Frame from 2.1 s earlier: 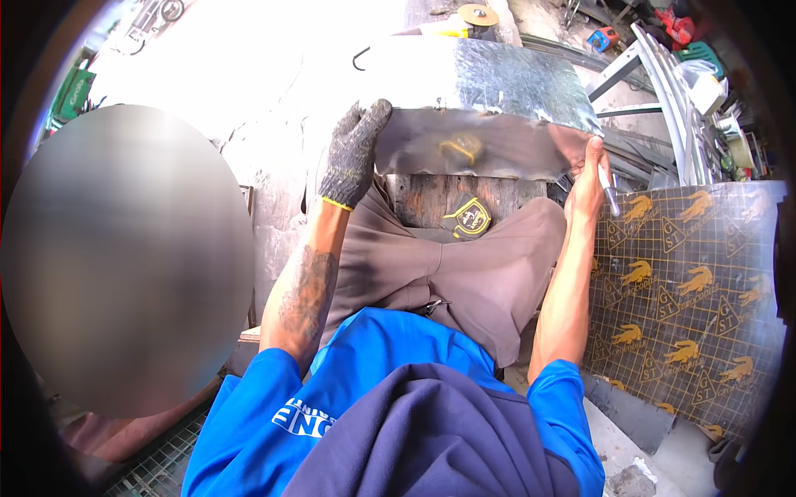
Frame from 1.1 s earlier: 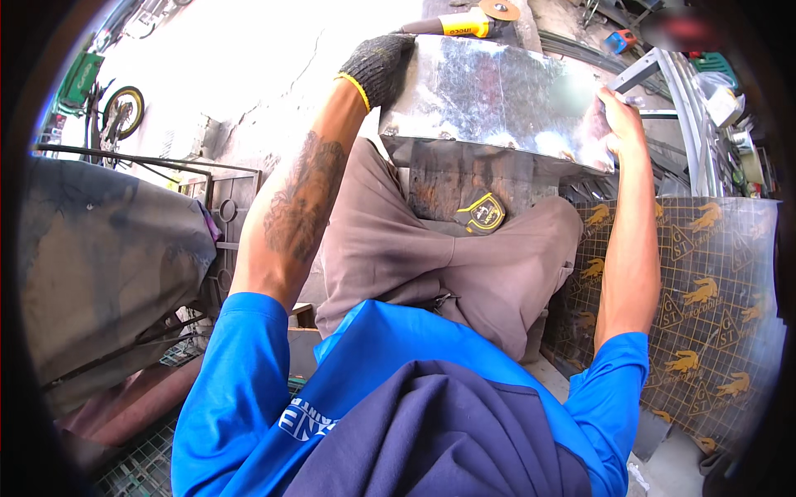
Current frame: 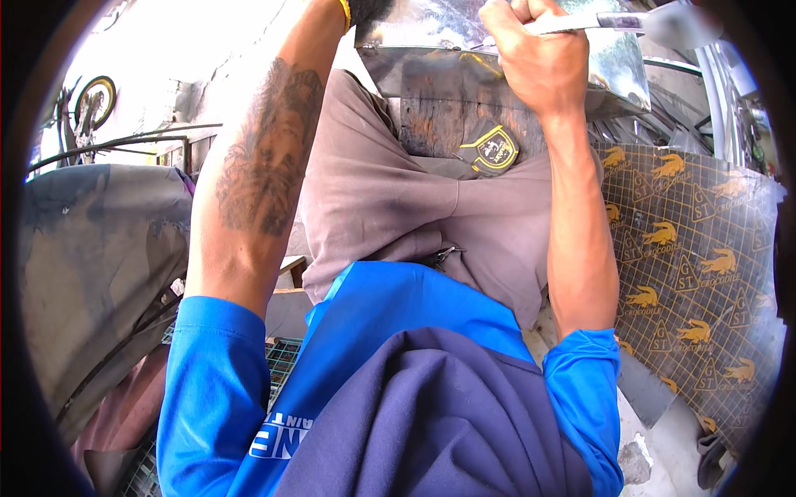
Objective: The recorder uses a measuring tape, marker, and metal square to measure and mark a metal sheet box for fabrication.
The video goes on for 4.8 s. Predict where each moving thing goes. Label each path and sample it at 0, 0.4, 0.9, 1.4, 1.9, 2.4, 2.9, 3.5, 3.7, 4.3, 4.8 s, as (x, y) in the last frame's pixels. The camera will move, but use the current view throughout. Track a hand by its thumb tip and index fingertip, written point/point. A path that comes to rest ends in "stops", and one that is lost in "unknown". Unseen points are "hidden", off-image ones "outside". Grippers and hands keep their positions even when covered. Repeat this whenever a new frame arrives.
shiny sheet metal box: (454, 35) (455, 35) (457, 36) (459, 35) (460, 34) (510, 25) (506, 28) (512, 18) (510, 19) (525, 26) (525, 24)
white marker pen: (585, 21) (584, 20) (584, 21) (584, 24) (585, 23) (673, 146) (725, 132) (712, 207) (647, 247) (595, 254) (593, 253)
flat metal straightedge: hidden hidden hidden hidden hidden hidden (712, 80) (724, 117) (635, 77) (539, 72) (530, 65)
right hand: (498, 5)/(524, 34) (492, 5)/(527, 36) (490, 4)/(524, 36) (490, 7)/(525, 38) (490, 5)/(515, 34) (654, 63)/(604, 52) (716, 123)/(734, 132) (709, 160)/(717, 174) (624, 190)/(653, 202) (545, 191)/(586, 190) (540, 192)/(583, 189)

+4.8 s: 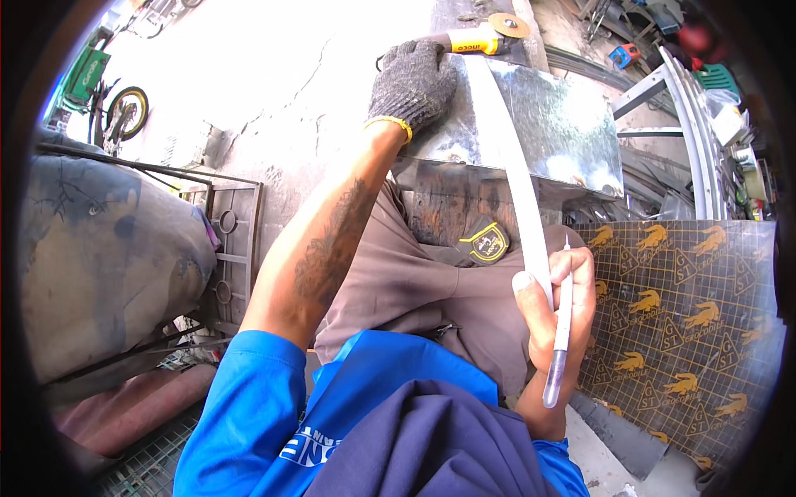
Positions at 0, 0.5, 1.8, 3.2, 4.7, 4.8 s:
white marker pen: (562, 326) (539, 332) (451, 307) (525, 350) (458, 300) (459, 300)
flat metal straightedge: (519, 176) (504, 182) (456, 175) (493, 185) (460, 175) (462, 175)
left hand: (444, 60)/(436, 48) (437, 60)/(432, 45) (458, 62)/(454, 43) (450, 58)/(443, 42) (465, 72)/(459, 48) (465, 72)/(459, 49)
right hand: (521, 280)/(554, 276) (501, 283)/(533, 283) (428, 259)/(461, 261) (483, 306)/(515, 303) (435, 257)/(461, 251) (435, 256)/(461, 250)

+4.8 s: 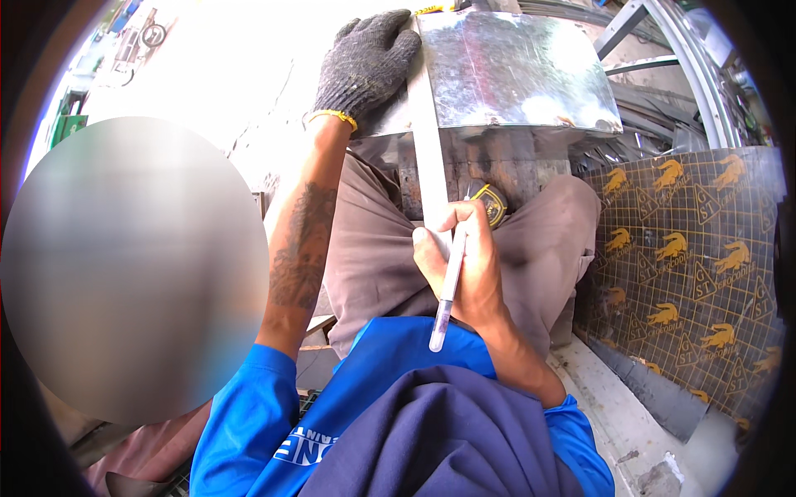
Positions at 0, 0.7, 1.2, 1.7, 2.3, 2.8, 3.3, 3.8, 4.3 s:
white marker pen: (451, 278) (468, 278) (458, 279) (459, 279) (458, 278) (458, 277) (479, 276) stops
right hand: (418, 235)/(444, 224) (437, 231)/(452, 212) (430, 231)/(446, 212) (429, 231)/(446, 212) (429, 231)/(444, 210) (430, 230)/(444, 209) (448, 226)/(455, 211) (458, 224)/(467, 212) (453, 229)/(460, 205)

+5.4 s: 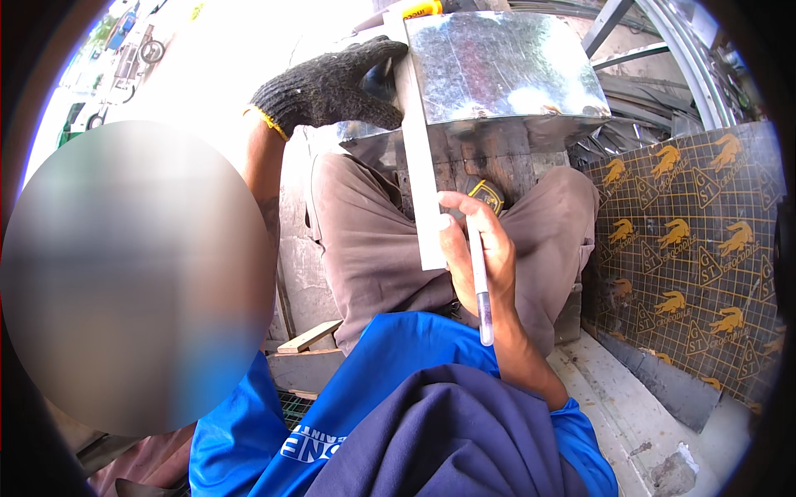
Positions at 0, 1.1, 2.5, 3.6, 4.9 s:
white marker pen: (479, 273) (482, 274) outside (480, 33) (504, 101)
left hand: (392, 116)/(404, 46) (399, 117)/(406, 46) (411, 111)/(408, 55) (408, 121)/(414, 51) (415, 113)/(416, 50)
right hand: (440, 225)/(441, 205) (444, 224)/(443, 202) (421, 12)/outside (421, 50)/(436, 57) (429, 116)/(457, 120)

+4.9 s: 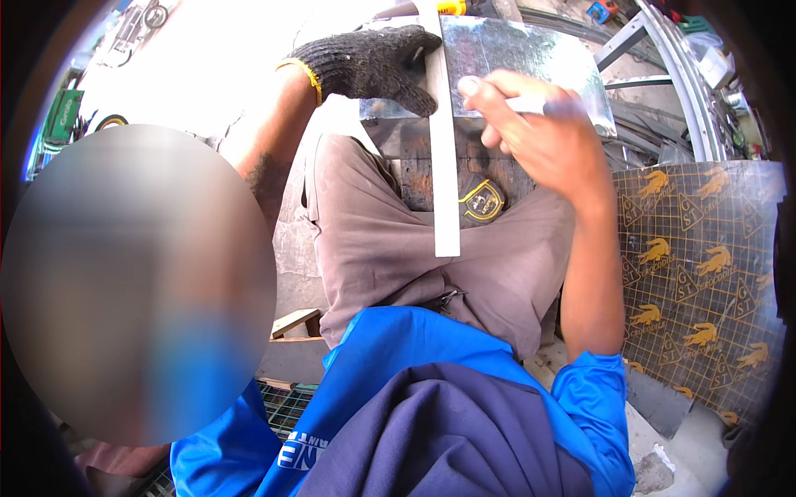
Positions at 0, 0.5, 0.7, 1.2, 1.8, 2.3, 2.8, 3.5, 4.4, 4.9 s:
shiny sheet metal box: (479, 68) (479, 68) (479, 68) (488, 75) (510, 122) (482, 64) (476, 53) (456, 52) (478, 49) (482, 50)
white marker pen: (529, 106) (491, 241) (577, 238) (574, 252) (566, 254) (563, 255) (562, 256) (497, 225) (460, 176) (458, 168)
flat metal straightedge: (442, 127) (468, 122) (600, 115) (617, 185) (614, 192) (611, 186) (608, 180) (481, 84) (425, 87) (424, 83)
left hand: (433, 104)/(441, 44) (409, 76)/(381, 13) (377, 102)/(362, 83) (395, 110)/(400, 89) (369, 35)/(398, 40) (368, 15)/(370, 0) (379, 4)/(377, 8) (388, 10)/outside (410, 26)/(406, 10) (409, 26)/(405, 9)
right hand: (459, 107)/(478, 116) (449, 201)/(478, 194) (554, 182)/(581, 187) (568, 212)/(584, 225) (564, 213)/(579, 225) (562, 214)/(577, 226) (560, 215)/(574, 225) (458, 187)/(488, 181) (425, 149)/(451, 137) (426, 146)/(447, 132)

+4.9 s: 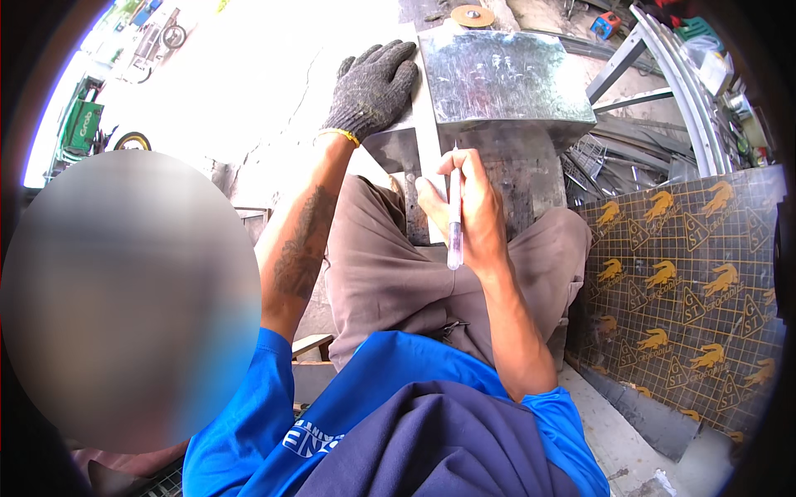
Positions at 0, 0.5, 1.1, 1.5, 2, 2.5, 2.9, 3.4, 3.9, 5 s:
white marker pen: (455, 209) (457, 206) (462, 209) (466, 209) (466, 208) (468, 207) (469, 206) (471, 205) (473, 204) (468, 30)
left hand: (410, 66)/(408, 47) (409, 67)/(407, 47) (410, 66)/(407, 46) (409, 65)/(407, 45) (411, 65)/(409, 45) (414, 64)/(410, 49) (418, 93)/(413, 55) (416, 112)/(416, 55) unknown

